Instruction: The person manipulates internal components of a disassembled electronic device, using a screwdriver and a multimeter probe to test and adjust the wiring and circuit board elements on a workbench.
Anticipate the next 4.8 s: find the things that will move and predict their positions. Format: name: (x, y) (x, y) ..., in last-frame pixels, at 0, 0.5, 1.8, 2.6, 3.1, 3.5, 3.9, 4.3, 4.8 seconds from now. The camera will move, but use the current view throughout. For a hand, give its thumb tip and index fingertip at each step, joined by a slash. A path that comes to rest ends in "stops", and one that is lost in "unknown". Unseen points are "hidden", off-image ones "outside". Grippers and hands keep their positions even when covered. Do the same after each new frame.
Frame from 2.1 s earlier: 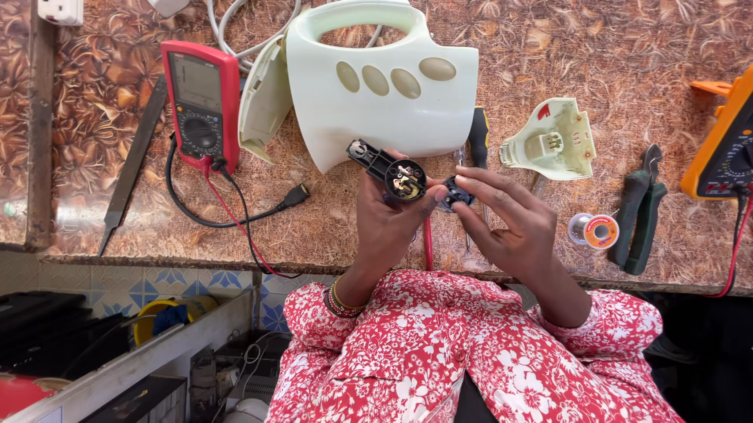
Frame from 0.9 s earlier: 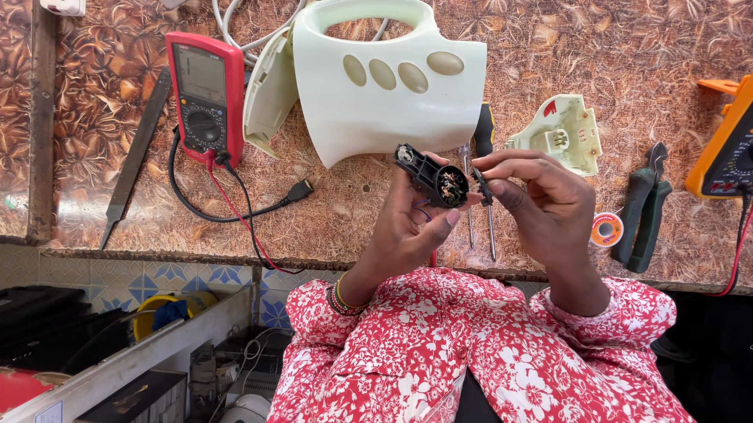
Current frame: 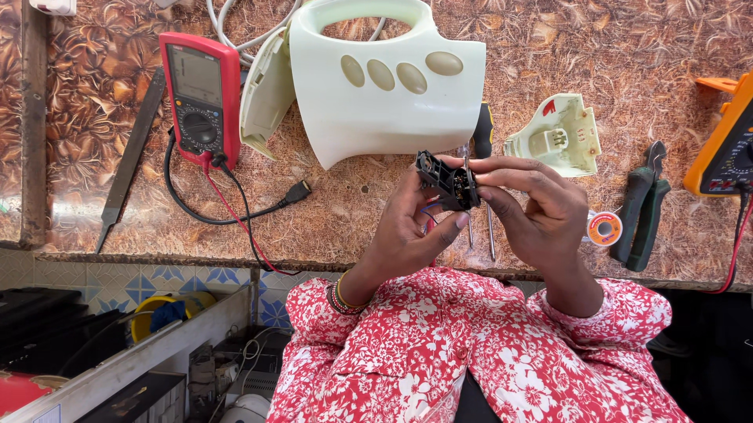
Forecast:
left hand: (467, 218)/(457, 163) (465, 218)/(459, 162) (471, 216)/(464, 164) (470, 215)/(465, 162) stops

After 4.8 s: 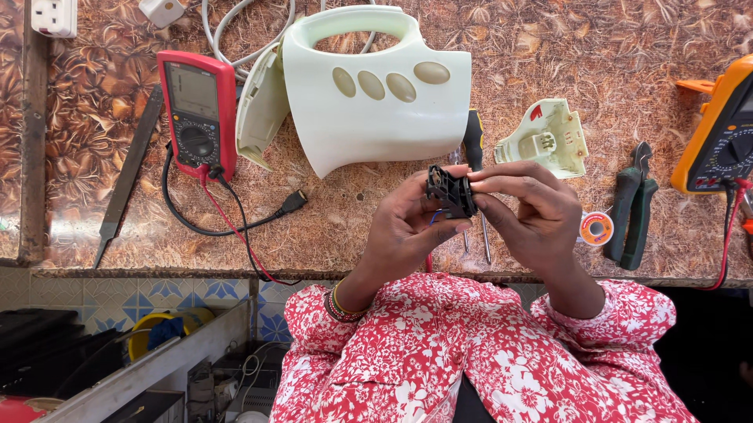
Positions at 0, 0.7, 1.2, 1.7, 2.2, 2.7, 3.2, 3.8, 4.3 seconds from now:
black kettle switch housing: (448, 192) (452, 202) (436, 188) (421, 185) (430, 182) (433, 180) (429, 181) (437, 189) (438, 189)
round black plastic cap: (467, 196) (467, 202) (455, 196) (437, 202) (442, 201) (442, 200) (441, 199) (448, 204) (447, 207)
left hand: (469, 226)/(461, 169) (463, 230)/(462, 179) (456, 222)/(454, 154) (430, 214)/(434, 156) (430, 203)/(429, 142) (427, 197)/(435, 151) (438, 204)/(429, 140) (441, 210)/(438, 142) (441, 214)/(440, 144)
right hand: (474, 196)/(480, 182) (472, 207)/(476, 197) (465, 203)/(468, 192) (455, 206)/(454, 192) (451, 199)/(461, 189) (452, 194)/(458, 171) (444, 195)/(448, 178) (453, 208)/(453, 167) (455, 201)/(442, 194)

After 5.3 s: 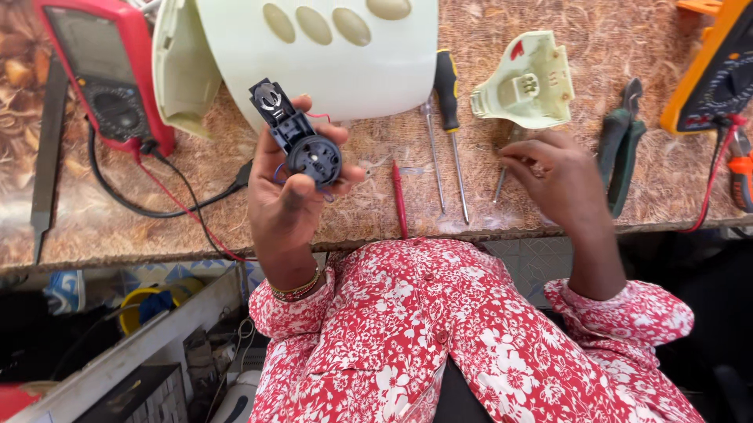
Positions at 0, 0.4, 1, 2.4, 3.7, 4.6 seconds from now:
black kettle switch housing: (294, 133) (345, 139) (361, 147) (381, 161) (249, 147) (303, 149)
round black plastic cap: (314, 161) (356, 168) (367, 176) (401, 172) (279, 159) (329, 164)
small metal screw contact: hidden hidden hidden (409, 177) (358, 170) (380, 175)
left hand: (303, 182)/(304, 106) (341, 186)/(354, 113) (337, 194)/(380, 118) (409, 210)/(383, 131) (278, 183)/(256, 118) (341, 195)/(310, 121)
right hand: (502, 164)/(504, 151) (478, 155)/(485, 149) (497, 163)/(501, 156) (418, 185)/(424, 171) (370, 188)/(365, 172) (389, 177)/(390, 160)

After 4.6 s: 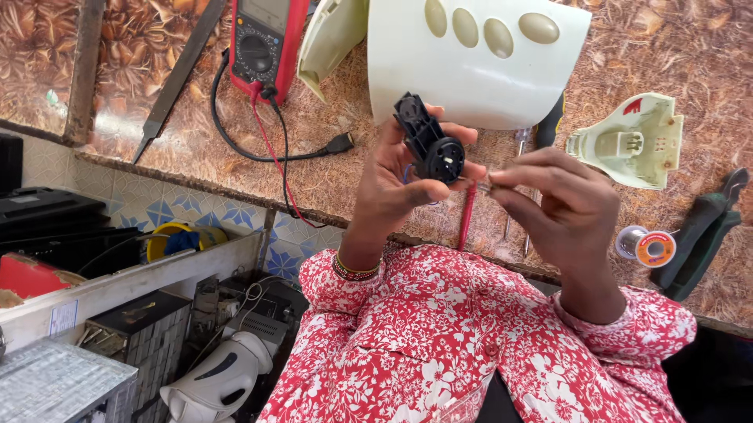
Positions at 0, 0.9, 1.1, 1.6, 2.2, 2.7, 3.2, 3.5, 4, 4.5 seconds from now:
black kettle switch housing: (427, 140) (469, 164) (469, 164) (471, 163) (469, 164) (473, 165) (456, 144) (453, 145) (441, 148) (431, 145)
round black plastic cap: (445, 160) (484, 178) (485, 178) (488, 177) (485, 178) (488, 179) (471, 170) (463, 173) (447, 175) (435, 172)
small metal screw contact: (484, 184) (493, 182) (495, 181) (497, 180) (493, 180) (496, 184) (473, 181) (466, 182) (453, 186) (438, 183)
purple-handled screwdriver: (515, 170) (515, 170) (515, 170) (515, 170) (515, 170) (515, 170) (515, 170) (515, 170) (514, 188) (552, 201)
left hand: (449, 190)/(439, 117) (488, 223)/(473, 133) (491, 222)/(471, 136) (493, 220)/(478, 132) (491, 223)/(478, 137) (493, 221)/(480, 136) (464, 200)/(466, 121) (442, 196)/(466, 116) (424, 179)/(459, 121) (407, 159)/(456, 118)
right hand: (491, 190)/(499, 174) (495, 187)/(511, 178) (496, 188)/(514, 183) (497, 186)/(513, 176) (493, 199)/(505, 181) (503, 188)/(513, 181) (529, 148)/(543, 134) (494, 136)/(535, 138) (504, 152)/(546, 116) (542, 181)/(563, 135)

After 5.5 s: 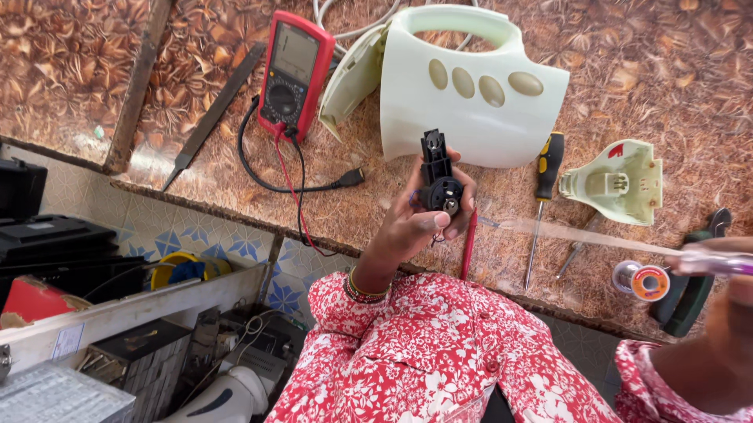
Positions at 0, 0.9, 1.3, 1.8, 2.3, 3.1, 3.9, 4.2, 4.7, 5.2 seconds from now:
purple-handled screwdriver: (671, 251) (626, 257) (624, 264) (614, 252) (619, 278) (619, 274) (630, 262) (638, 253) (604, 259) (609, 268)
left hand: (448, 216)/(457, 163) (453, 215)/(449, 164) (450, 209)/(443, 161) (454, 212)/(446, 164) (452, 218)/(457, 168) (446, 206)/(447, 164) (449, 208)/(450, 168) (449, 207)/(452, 168) (449, 211)/(453, 173) (449, 211)/(456, 180)
right hand: (726, 267)/(687, 248) (700, 288)/(669, 258) (684, 298)/(704, 279) (725, 258)/(681, 288) (687, 334)/(721, 299) (653, 314)/(655, 302) (649, 303)/(646, 280) (657, 299)/(668, 274) (692, 281)/(663, 285) (663, 314)/(675, 279)

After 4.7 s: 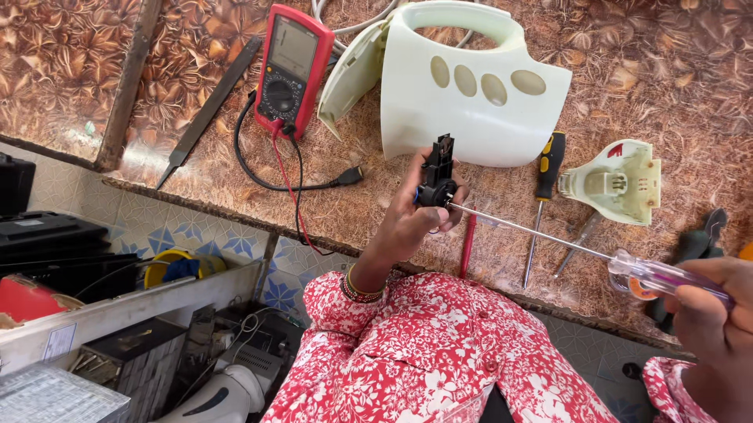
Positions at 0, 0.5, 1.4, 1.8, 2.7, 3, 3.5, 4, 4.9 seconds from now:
black kettle switch housing: (438, 174) (444, 175) (456, 177) (459, 175) (439, 164) (441, 162) (432, 160) (450, 161) (457, 163)
purple-handled screwdriver: (606, 257) (610, 269) (615, 286) (612, 277) (597, 256) (597, 253) (577, 258) (576, 265) (569, 270)
left hand: (449, 208)/(453, 171) (449, 209)/(456, 177) (457, 209)/(467, 169) (446, 183)/(468, 166) (430, 178)/(448, 152) (429, 177)/(448, 153) (423, 173)/(442, 147) (438, 171)/(460, 155) (454, 171)/(465, 157)
right hand: (689, 279)/(660, 282) (661, 312)/(673, 276) (668, 335)/(662, 297) (674, 329)/(684, 287) (659, 297)/(644, 251) (658, 280)/(656, 256) (604, 312)/(643, 260) (611, 290)/(609, 279) (566, 283)/(580, 267)

